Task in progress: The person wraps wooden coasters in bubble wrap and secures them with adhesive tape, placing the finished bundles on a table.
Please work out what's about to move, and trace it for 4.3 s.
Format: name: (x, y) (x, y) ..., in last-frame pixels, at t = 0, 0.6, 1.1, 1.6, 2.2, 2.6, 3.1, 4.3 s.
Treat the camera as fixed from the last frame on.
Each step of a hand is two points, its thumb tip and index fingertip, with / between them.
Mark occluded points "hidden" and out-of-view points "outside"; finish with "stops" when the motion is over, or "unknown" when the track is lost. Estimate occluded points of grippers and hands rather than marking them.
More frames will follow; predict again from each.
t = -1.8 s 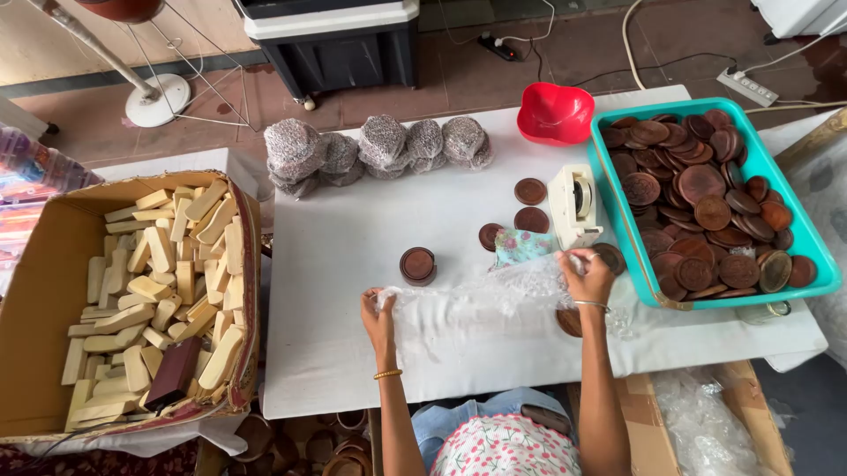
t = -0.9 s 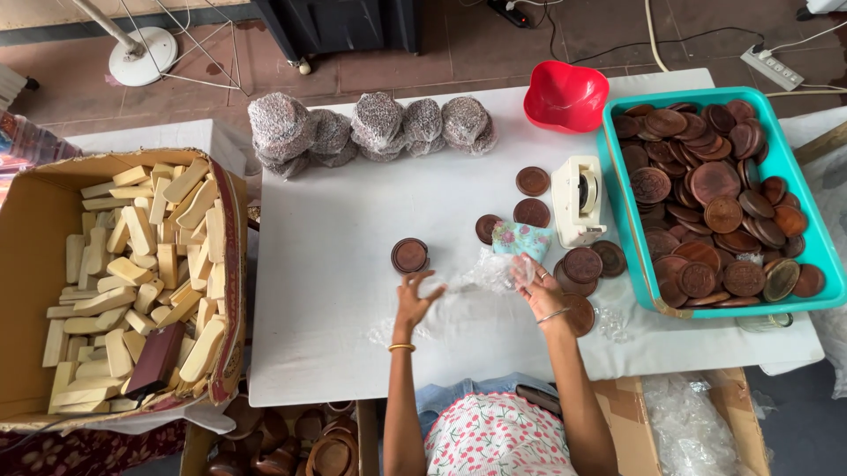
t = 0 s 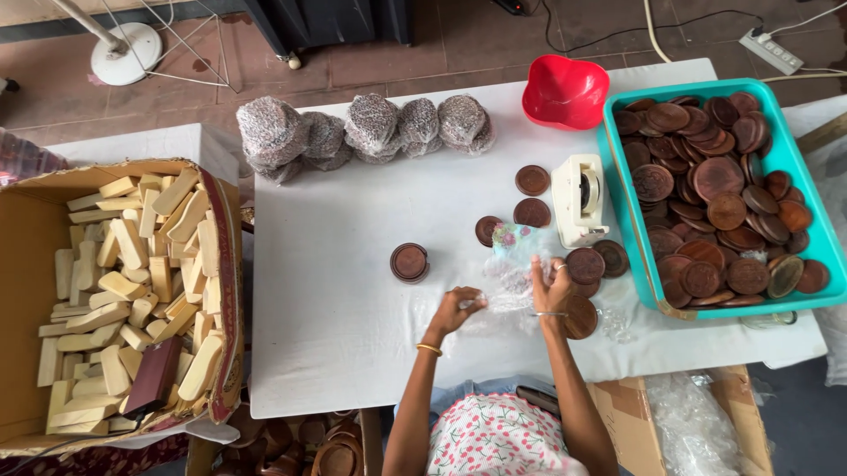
clear bubble wrap sheet: (503, 291) (492, 300) (460, 299) (430, 269) (423, 265) stops
left hand: (487, 304)/(480, 297) (467, 298)/(466, 302) (440, 305)/(442, 302) (387, 266)/(380, 263) (390, 262)/(380, 256) (388, 264)/(390, 245) (385, 262)/(402, 250) (419, 295)/(415, 250)
right hand: (533, 258)/(540, 266) (541, 259)/(535, 271) (489, 290)/(485, 254) (466, 245)/(463, 260) (467, 249)/(466, 272) (456, 251)/(466, 237) (425, 276)/(430, 261) (419, 290)/(413, 251)

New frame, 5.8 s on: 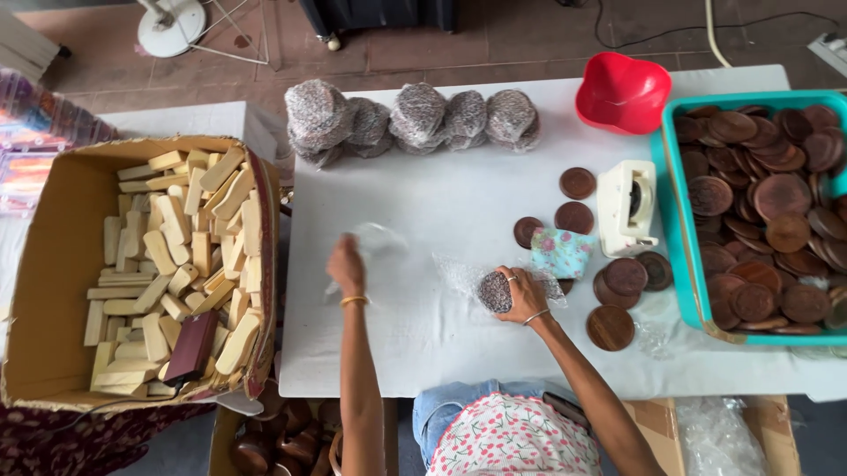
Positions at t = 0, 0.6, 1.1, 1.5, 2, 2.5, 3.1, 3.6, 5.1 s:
stack of dark wooden coasters: (496, 292) (508, 309) (508, 317) (508, 317) (508, 317) (512, 311) (494, 291) (487, 274) (483, 287)
clear bubble wrap sheet: (492, 287) (508, 312) (497, 316) (497, 316) (497, 316) (508, 312) (492, 293) (483, 274) (487, 280)
clear bubble wrap offcut: (371, 251) (523, 271) (606, 291) (616, 302) (624, 282) (620, 288) stops
large brown wooden coaster: (610, 328) (610, 328) (610, 328) (618, 326) (671, 322) (618, 295) (612, 299) stops
left hand: (349, 237)/(353, 250) (489, 238)/(498, 235) (559, 269)/(554, 266) (573, 283)/(565, 273) (579, 297)/(574, 283) (519, 314)/(523, 288) (483, 307)/(493, 269) (489, 303)/(484, 251) (474, 268)/(457, 276)
right hand: (498, 315)/(498, 270) (503, 329)/(506, 281) (523, 332)/(545, 290) (585, 335)/(617, 317) (664, 327)/(662, 332) (610, 291)/(638, 287) (496, 318)/(487, 266) (485, 304)/(490, 245) (495, 274)/(507, 264)

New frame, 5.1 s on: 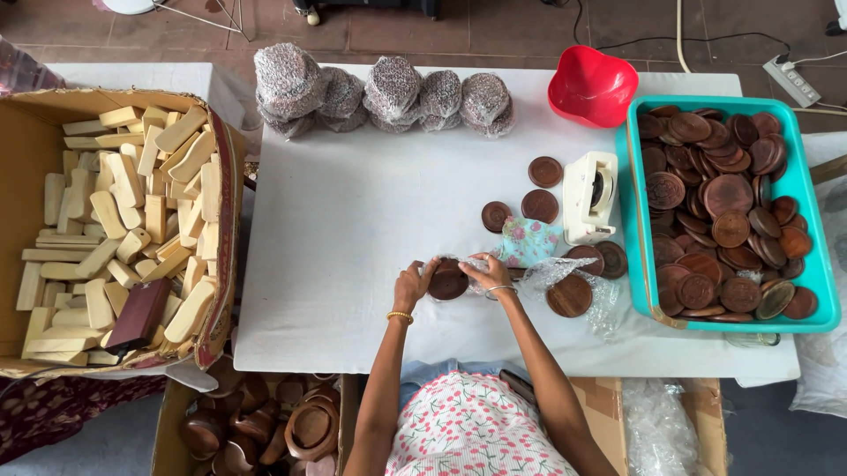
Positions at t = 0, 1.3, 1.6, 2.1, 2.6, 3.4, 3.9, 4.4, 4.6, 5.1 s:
left hand: (440, 259)/(423, 267) (421, 262)/(416, 261) (435, 268)/(427, 260) (451, 279)/(437, 257) (452, 284)/(445, 251) (448, 284)/(440, 252) (448, 290)/(429, 251) (458, 321)/(457, 287) (459, 328)/(457, 293) (441, 273)/(444, 266)
right hand: (461, 267)/(474, 258) (450, 270)/(455, 267) (454, 268)/(448, 264) (451, 276)/(447, 265) (463, 261)/(463, 257) (445, 271)/(442, 264) (438, 267)/(451, 255) (442, 264)/(446, 261) (445, 264)/(438, 259) (449, 282)/(434, 254)

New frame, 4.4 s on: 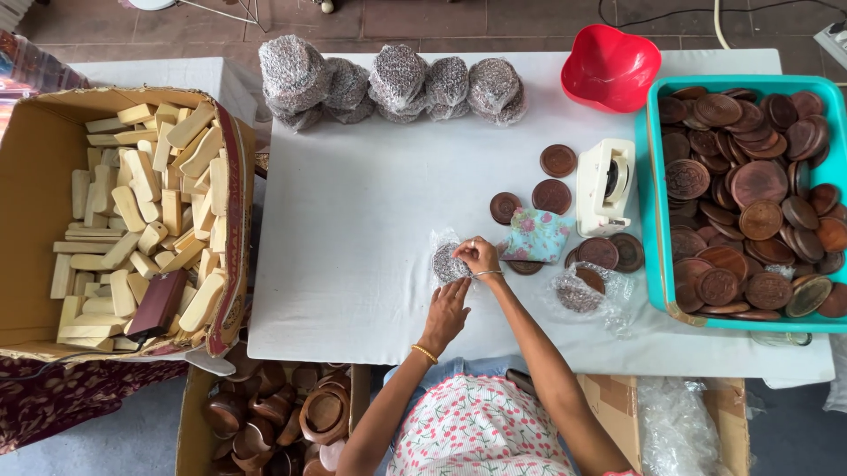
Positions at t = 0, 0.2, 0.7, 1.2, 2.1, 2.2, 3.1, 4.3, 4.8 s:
strip of clear adhesive tape: hidden hidden hidden hidden (609, 226) (610, 223) (609, 223) (602, 248) (462, 263)
left hand: (469, 311)/(468, 277) (470, 318)/(469, 283) (451, 264)/(454, 257) (460, 277)/(462, 247) (468, 290)/(468, 253) stops
right hand: (454, 252)/(458, 250) (457, 253)/(449, 248) (461, 271)/(445, 243) (464, 274)/(450, 235) (615, 219)/(619, 225) (617, 215)/(616, 220) (613, 215)/(618, 231) (604, 251)/(605, 249) (460, 267)/(465, 265)

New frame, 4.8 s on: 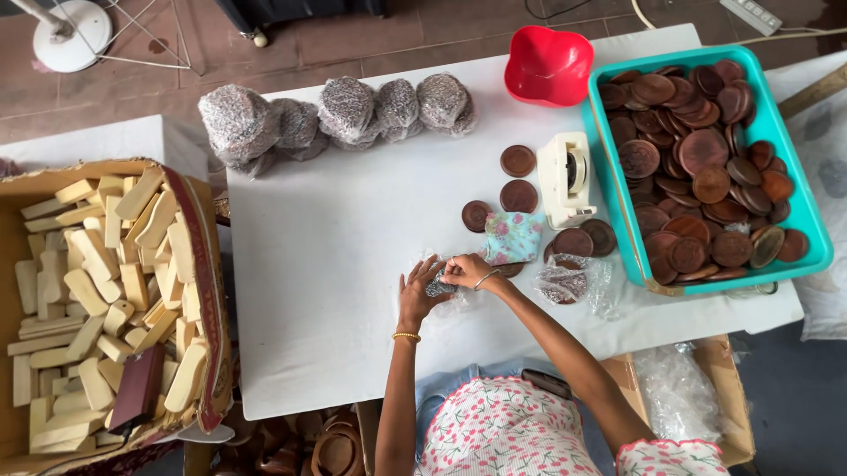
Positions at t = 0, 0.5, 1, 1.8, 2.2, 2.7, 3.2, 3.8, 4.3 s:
right hand: (442, 280)/(447, 276) (447, 285)/(454, 278) (471, 261)/(474, 255) (448, 281)/(455, 278) (447, 290)/(455, 280) (466, 296)/(475, 286) (474, 284)/(474, 274) (444, 290)/(454, 285) (455, 289)/(470, 278)

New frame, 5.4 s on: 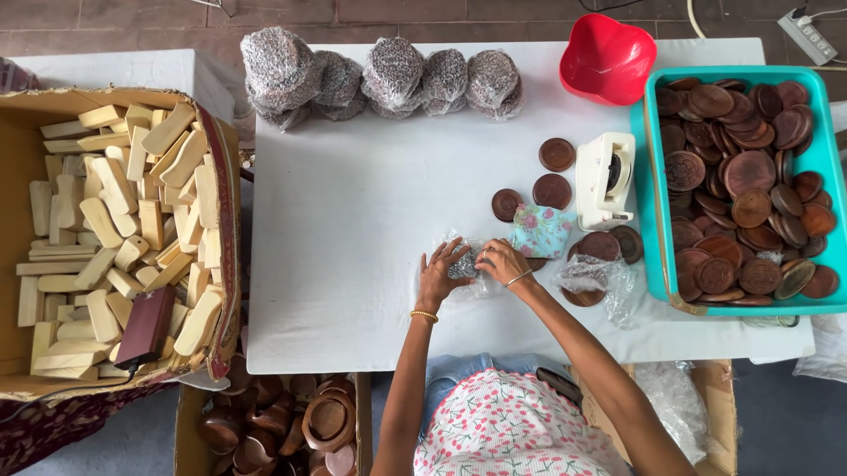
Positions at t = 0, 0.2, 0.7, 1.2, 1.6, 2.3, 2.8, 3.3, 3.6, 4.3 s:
stack of dark wooden coasters: (461, 263) (461, 264) (461, 266) (457, 263) (459, 264) (458, 265) (457, 260) (458, 260) (444, 252) (444, 250)
clear bubble wrap sheet: (462, 264) (462, 266) (463, 267) (457, 264) (460, 266) (461, 265) (460, 261) (458, 260) (444, 251) (443, 247)
left hand: (474, 286)/(468, 246) (475, 286)/(469, 246) (471, 288)/(468, 247) (472, 286)/(467, 246) (473, 287)/(468, 246) (468, 286)/(464, 245) (467, 285)/(463, 243) (450, 252)/(433, 254) (450, 261)/(410, 249) (444, 268)/(418, 256)
right hand: (475, 267)/(477, 261) (474, 266)/(480, 263) (481, 259)/(491, 258) (465, 269)/(476, 264) (463, 270)/(480, 266) (493, 263)/(510, 261) (468, 260)/(482, 256) (468, 258)/(479, 254) (468, 260)/(471, 257) (456, 273)/(468, 256)

